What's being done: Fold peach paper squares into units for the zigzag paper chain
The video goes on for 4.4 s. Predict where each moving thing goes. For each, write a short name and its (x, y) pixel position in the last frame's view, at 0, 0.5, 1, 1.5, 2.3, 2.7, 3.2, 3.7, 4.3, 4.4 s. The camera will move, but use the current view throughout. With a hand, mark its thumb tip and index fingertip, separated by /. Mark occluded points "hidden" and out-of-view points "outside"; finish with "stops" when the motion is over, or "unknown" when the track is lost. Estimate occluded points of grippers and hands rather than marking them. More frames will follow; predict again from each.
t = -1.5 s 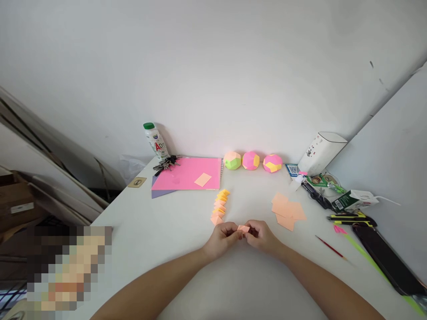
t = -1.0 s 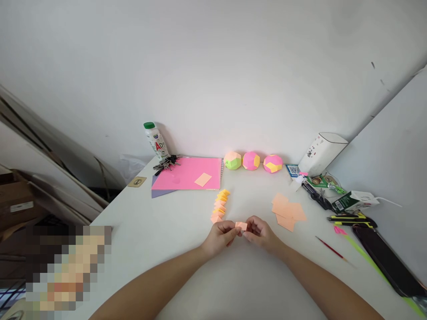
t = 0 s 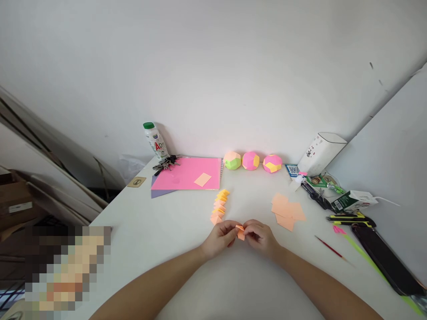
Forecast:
left hand: (240, 227)/(243, 230) (240, 228)/(243, 225) (241, 230)/(244, 224) (240, 231)/(247, 224) (241, 239)/(247, 226) (241, 240)/(247, 227) (237, 239)/(246, 226) (236, 240)/(244, 224) (241, 231)/(243, 222) (242, 232)/(244, 223)

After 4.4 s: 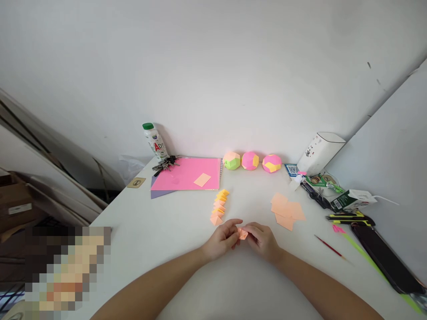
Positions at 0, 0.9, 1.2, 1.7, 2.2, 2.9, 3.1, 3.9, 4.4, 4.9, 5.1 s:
left hand: (242, 232)/(244, 223) (239, 229)/(244, 225) (241, 235)/(245, 223) (239, 238)/(246, 224) (238, 240)/(247, 229) (237, 238)/(247, 227) (237, 240)/(246, 226) (240, 232)/(245, 223) (239, 227)/(245, 232) (238, 225)/(240, 228) (238, 225)/(238, 228)
right hand: (250, 233)/(241, 232) (244, 234)/(240, 236) (244, 232)/(247, 234) (247, 237)/(242, 238) (247, 239)/(245, 241) (245, 238)/(247, 238) (245, 237)/(248, 241) (248, 235)/(242, 226) (246, 230)/(242, 230) (246, 229)/(242, 233) (246, 228)/(244, 236)

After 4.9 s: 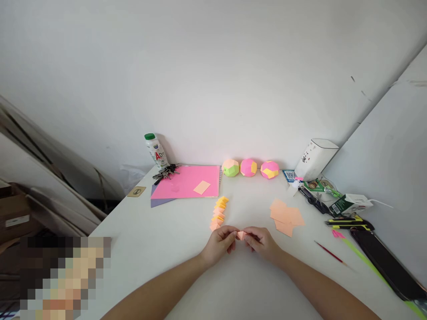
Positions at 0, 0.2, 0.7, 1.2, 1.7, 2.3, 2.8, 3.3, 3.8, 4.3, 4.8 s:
peach paper piece: (241, 236) (241, 235) (241, 233) (242, 227) (226, 214) (211, 230) stops
peach paper piece: hidden hidden hidden hidden hidden hidden hidden (275, 209) (275, 212) (236, 243) (237, 237)
left hand: (237, 231)/(239, 235) (238, 232)/(237, 235) (237, 233)/(234, 233) (235, 233)/(234, 232) (249, 284)/(258, 259) (249, 283)/(258, 259) (249, 284)/(258, 260) (246, 283)/(259, 261) (246, 266)/(255, 253) (237, 232)/(244, 238) (239, 236)/(240, 230)
right hand: (245, 236)/(242, 240) (245, 235)/(243, 244) (245, 235)/(244, 236) (248, 228)/(246, 233) (233, 214)/(233, 216) (220, 228)/(217, 233) (225, 228)/(219, 231) (281, 214)/(277, 212) (274, 211)/(271, 215) (239, 250)/(237, 254) (241, 238)/(243, 246)

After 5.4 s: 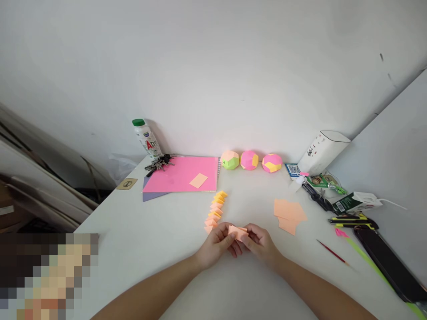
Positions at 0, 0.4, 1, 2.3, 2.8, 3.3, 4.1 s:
peach paper piece: (237, 233) (239, 235) (241, 242) (239, 239) stops
right hand: (242, 236)/(242, 237) (242, 234)/(247, 244) (249, 229)/(244, 242) (249, 234)/(244, 223) (243, 245)/(239, 246) (244, 234)/(243, 229) (243, 235)/(244, 242)

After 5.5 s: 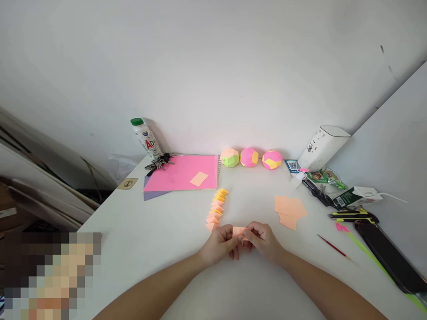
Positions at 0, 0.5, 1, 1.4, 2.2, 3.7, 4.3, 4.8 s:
peach paper piece: (240, 232) (240, 232) (239, 233) (240, 233) (240, 233) (240, 230) (241, 230) (235, 225)
left hand: (243, 234)/(237, 240) (243, 234)/(234, 243) (244, 235)/(233, 242) (244, 234)/(233, 242) (244, 235)/(234, 243) (241, 230)/(236, 240) (242, 232)/(237, 242) (237, 225)/(232, 237)
right hand: (245, 231)/(246, 239) (244, 231)/(247, 240) (245, 232)/(248, 240) (244, 232)/(248, 241) (245, 232)/(249, 241) (243, 237)/(245, 241) (242, 237)/(243, 241) (250, 230)/(253, 233)

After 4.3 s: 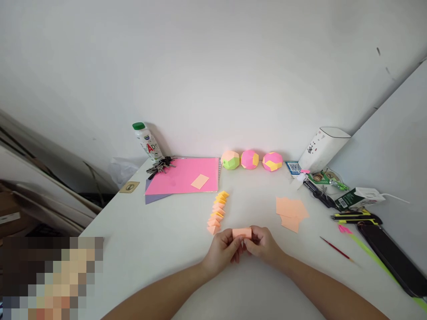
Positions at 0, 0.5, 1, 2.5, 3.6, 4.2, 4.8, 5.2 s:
left hand: (244, 234)/(238, 245) (238, 228)/(234, 239) (245, 239)/(242, 246) (242, 233)/(236, 237) (243, 237)/(240, 232) stops
right hand: (243, 240)/(244, 244) (252, 233)/(255, 236) (246, 240)/(246, 244) (247, 233)/(248, 238) (245, 240)/(241, 238) (246, 236)/(241, 236) (243, 242)/(241, 237) (244, 239)/(240, 237)

